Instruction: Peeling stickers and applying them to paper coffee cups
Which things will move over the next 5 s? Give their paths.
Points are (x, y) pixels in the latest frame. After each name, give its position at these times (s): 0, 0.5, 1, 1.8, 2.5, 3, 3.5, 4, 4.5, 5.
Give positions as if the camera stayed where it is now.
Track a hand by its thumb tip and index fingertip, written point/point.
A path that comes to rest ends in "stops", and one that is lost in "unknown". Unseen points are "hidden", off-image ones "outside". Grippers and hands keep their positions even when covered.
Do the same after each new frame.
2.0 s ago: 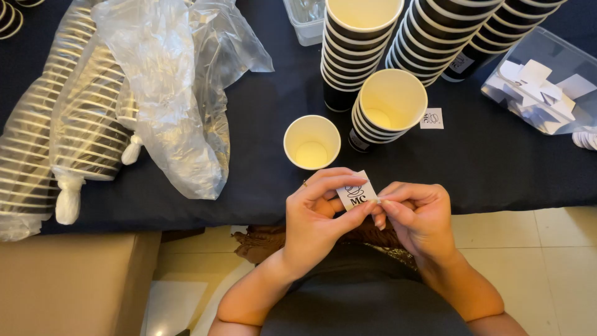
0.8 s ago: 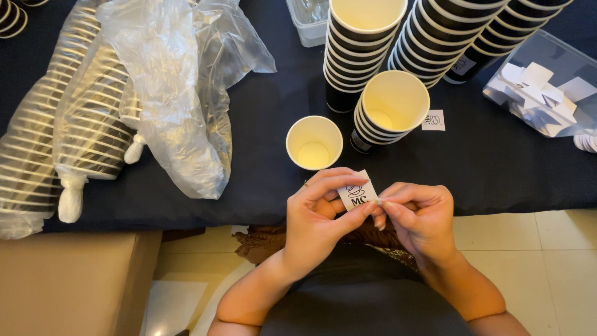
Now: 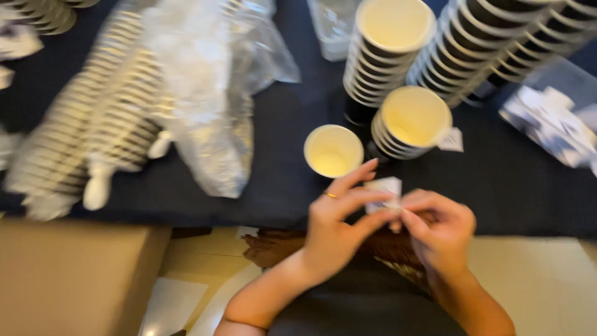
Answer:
square white MC logo sticker: (383, 194) (393, 194) (363, 187) (434, 180) (388, 208) (381, 202) (363, 197) (364, 204) hidden hidden
black paper cup: (333, 152) (333, 152) (333, 152) (335, 156) (348, 178) (342, 179) (353, 183) (360, 184) (434, 78) (421, 111)
left hand: (390, 210)/(388, 193) (373, 200)/(374, 200) (355, 211)/(325, 175) (351, 177)/(315, 130) (339, 197)/(350, 158) (351, 197)/(339, 155) (363, 207)/(332, 156) (366, 204)/(338, 151) (453, 118)/(396, 46) (427, 154)/(403, 107)
right hand: (400, 212)/(401, 211) (418, 193)/(418, 195) (565, 101)/(580, 106) (442, 185)/(448, 180) (402, 211)/(406, 198) (394, 198)/(406, 165) (376, 194)/(406, 166) (373, 210)/(396, 198) (431, 144)/(471, 133) (451, 157)/(472, 136)

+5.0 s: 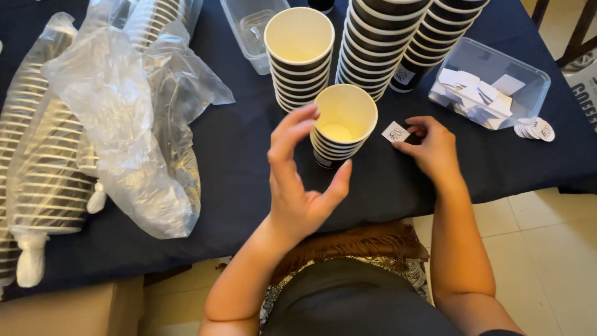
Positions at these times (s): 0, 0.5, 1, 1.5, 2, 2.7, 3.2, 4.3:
square white MC logo sticker: (396, 133) (359, 209) (326, 205) (327, 208) (330, 211) stops
left hand: (346, 163)/(308, 127) (364, 222)/(360, 182) (347, 220)/(334, 193) (350, 224)/(335, 197) (352, 230)/(339, 200) stops
right hand: (394, 147)/(408, 123) (369, 227)/(377, 188) (359, 220)/(359, 215) (358, 222)/(359, 220) (360, 228)/(363, 225) (360, 233)/(364, 231) (358, 233)/(361, 233) (357, 229)/(359, 232)

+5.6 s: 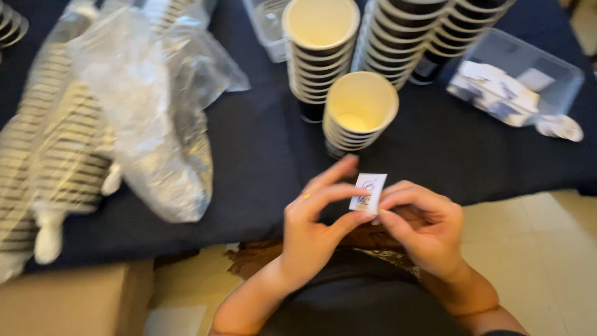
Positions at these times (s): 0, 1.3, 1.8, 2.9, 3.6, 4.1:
square white MC logo sticker: (368, 193) (394, 200) (333, 4) outside (388, 157) (358, 156)
black paper cup: (321, 23) (321, 23) (321, 23) (359, 106) (337, 127) (340, 141)
left hand: (368, 212)/(363, 191) (386, 235)/(389, 225) (339, 77)/(264, 11) (382, 167)/(330, 64) (319, 144)/(326, 98) (306, 169)/(330, 107)
right hand: (380, 213)/(379, 210) (406, 199)/(399, 190) (338, 74)/(348, 7) (341, 99)/outside (404, 139)/(410, 127) (369, 156)/(376, 97)

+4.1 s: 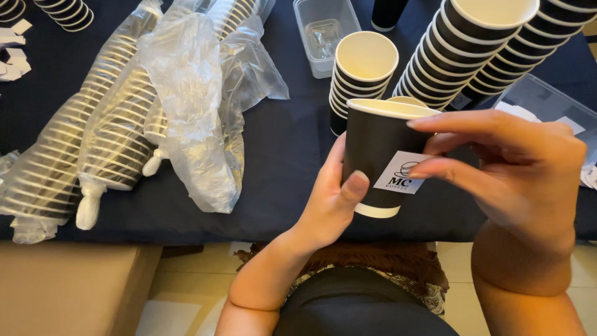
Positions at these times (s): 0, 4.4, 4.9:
black paper cup: hidden (309, 134) (299, 128)
black paper cup: (385, 157) hidden (367, 45)
short stack of black paper cups: (407, 101) (310, 146) (299, 138)
left hand: (360, 177)/(377, 126) (341, 160)/(290, 129) (325, 153)/(271, 121)

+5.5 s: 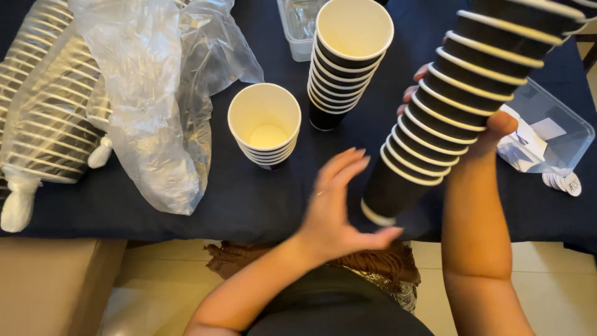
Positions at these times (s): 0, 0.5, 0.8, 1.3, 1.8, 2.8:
black paper cup: (264, 117) (264, 117) (264, 117) (264, 117) (246, 85) hidden
short stack of black paper cups: (266, 130) (266, 130) (266, 130) (266, 130) (248, 100) (258, 110)
medium stack of black paper cups: (341, 68) (341, 68) (341, 68) (341, 68) (341, 68) (343, 145)
tall stack of black paper cups: (457, 107) (462, 96) (445, 113) (470, 63) (483, 50) (483, 50)
left hand: (390, 227)/(360, 165) (364, 197)/(354, 149) (387, 201)/(357, 141) (337, 182)/(286, 184) (286, 117)/(211, 86) (363, 182)/(314, 116)
right hand: (460, 104)/(439, 42) (471, 96)/(487, 64) (442, 152)/(451, 90) (409, 107)/(506, 65) (337, 76)/(377, 25) unknown

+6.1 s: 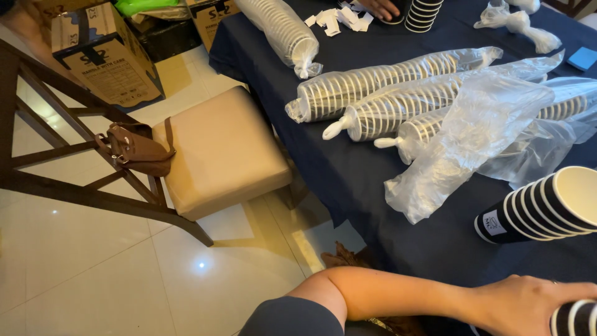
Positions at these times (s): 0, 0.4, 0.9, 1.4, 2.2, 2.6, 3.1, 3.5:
medium stack of black paper cups: (576, 319) (572, 325) (585, 312) outside outside stops
left hand: outside outside (582, 325)/(595, 303) (585, 287)/(575, 213) (536, 279)/(553, 265) (530, 277)/(545, 268) (523, 275)/(537, 266) (519, 280)/(535, 274)

